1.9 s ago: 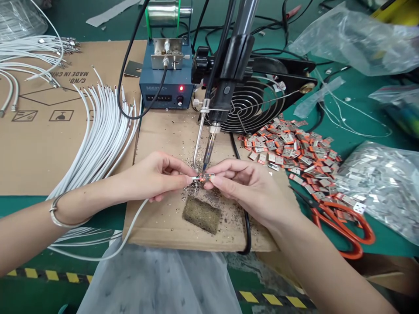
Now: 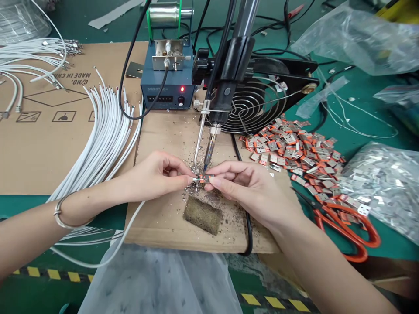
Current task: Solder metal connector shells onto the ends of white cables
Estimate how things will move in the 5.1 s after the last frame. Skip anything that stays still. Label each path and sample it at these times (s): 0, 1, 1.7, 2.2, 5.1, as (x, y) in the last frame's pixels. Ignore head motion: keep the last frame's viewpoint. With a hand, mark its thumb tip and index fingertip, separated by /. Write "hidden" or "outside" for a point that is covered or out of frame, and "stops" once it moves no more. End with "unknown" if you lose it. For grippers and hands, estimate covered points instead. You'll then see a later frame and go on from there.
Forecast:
bundle of white cables with bare ends: (100, 148) (100, 148) (100, 148) (100, 148) (15, 233)
bundle of white cables with orange connectors: (84, 235) (84, 235) (84, 235) (84, 235) (16, 308)
left hand: (195, 181)/(194, 186) (194, 182)/(193, 186) (197, 182)/(196, 187) (196, 180)/(195, 187) (69, 224)/(42, 186)
right hand: (206, 180)/(206, 175) (204, 180)/(205, 177) (208, 183)/(208, 178) (208, 183)/(209, 178) (30, 255)/(29, 237)

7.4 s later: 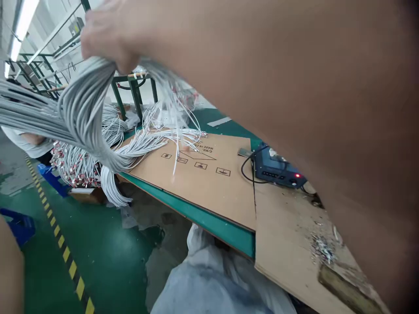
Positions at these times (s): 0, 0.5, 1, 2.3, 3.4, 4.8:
bundle of white cables with bare ends: hidden hidden (222, 167) (224, 192) stops
bundle of white cables with orange connectors: (88, 92) (174, 168) (218, 172) stops
white cable: hidden hidden hidden hidden outside (256, 256)
right hand: (114, 70)/(122, 48) (198, 136)/(193, 136) (242, 234)/(226, 213) unknown

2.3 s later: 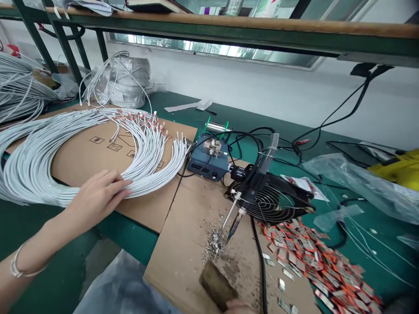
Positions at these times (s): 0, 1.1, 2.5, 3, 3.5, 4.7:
bundle of white cables with bare ends: (134, 188) (128, 179) stops
white cable: hidden outside (126, 272) (129, 273) (137, 261) (138, 268)
left hand: (127, 191)/(129, 185) outside (192, 310)/outside outside outside outside

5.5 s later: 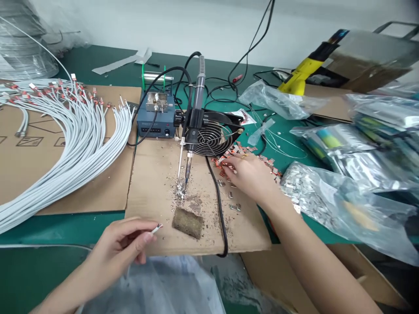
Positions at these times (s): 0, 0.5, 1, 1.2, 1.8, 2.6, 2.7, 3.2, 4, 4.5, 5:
white cable: (79, 247) (132, 243) (136, 234) (137, 233) (138, 232) (139, 231) (139, 231) (139, 232) (139, 232) (138, 234) (135, 233)
metal USB connector with orange insert: (219, 163) (191, 189) stops
left hand: (151, 233)/(161, 230) (177, 191)/(179, 193) (180, 193)/(184, 195) stops
right hand: (226, 165)/(222, 165) (191, 192)/(189, 189) (186, 190)/(187, 187) stops

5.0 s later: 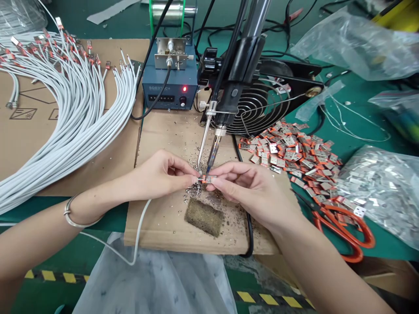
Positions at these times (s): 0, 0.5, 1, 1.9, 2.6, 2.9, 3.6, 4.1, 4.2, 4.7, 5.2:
white cable: (139, 229) (140, 228) (141, 228) (140, 229) (140, 228) (140, 229) (142, 238) (138, 245) (139, 245) (143, 238) (146, 236)
metal USB connector with orange insert: (209, 179) (210, 179) (210, 179) (208, 181) (210, 180) (210, 180) (207, 188) (205, 203) (205, 203) (209, 187) (209, 182)
left hand: (196, 181)/(200, 186) (197, 183)/(201, 186) (197, 183)/(200, 188) (197, 184)/(197, 188) (198, 183)/(200, 187) (198, 183)/(200, 187) (199, 193)/(199, 195) (200, 201)/(200, 209) (201, 202)/(199, 209) (200, 189)/(198, 195) (195, 183)/(197, 189)
right hand: (208, 180)/(207, 177) (210, 180)/(210, 177) (209, 180)/(209, 177) (207, 180)/(208, 177) (210, 181)/(209, 178) (212, 182)/(210, 178) (210, 184)/(210, 189) (212, 202)/(200, 198) (212, 203)/(199, 201) (206, 193)/(206, 188) (206, 185)/(205, 180)

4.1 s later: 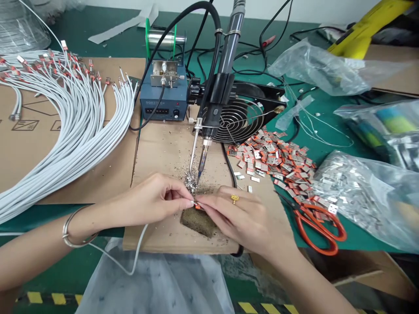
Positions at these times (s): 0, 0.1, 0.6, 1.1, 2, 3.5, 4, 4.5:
white cable: (138, 247) (139, 247) (142, 241) (144, 240) (146, 240) (21, 245) stops
metal USB connector with orange insert: (198, 205) (199, 206) (202, 191) (201, 185) (203, 186) hidden hidden hidden
white cable: hidden hidden hidden hidden hidden (81, 132) (37, 69) outside
left hand: (193, 203)/(194, 210) (194, 204)/(193, 211) (193, 192)/(192, 198) (189, 187)/(191, 192) (191, 187)/(194, 193) (72, 151)/(77, 157) (50, 101)/(56, 127) (213, 308)/outside
right hand: (204, 204)/(194, 201) (204, 205)/(193, 204) (199, 196)/(199, 191) (199, 188)/(198, 184) (200, 191)/(201, 185) unknown

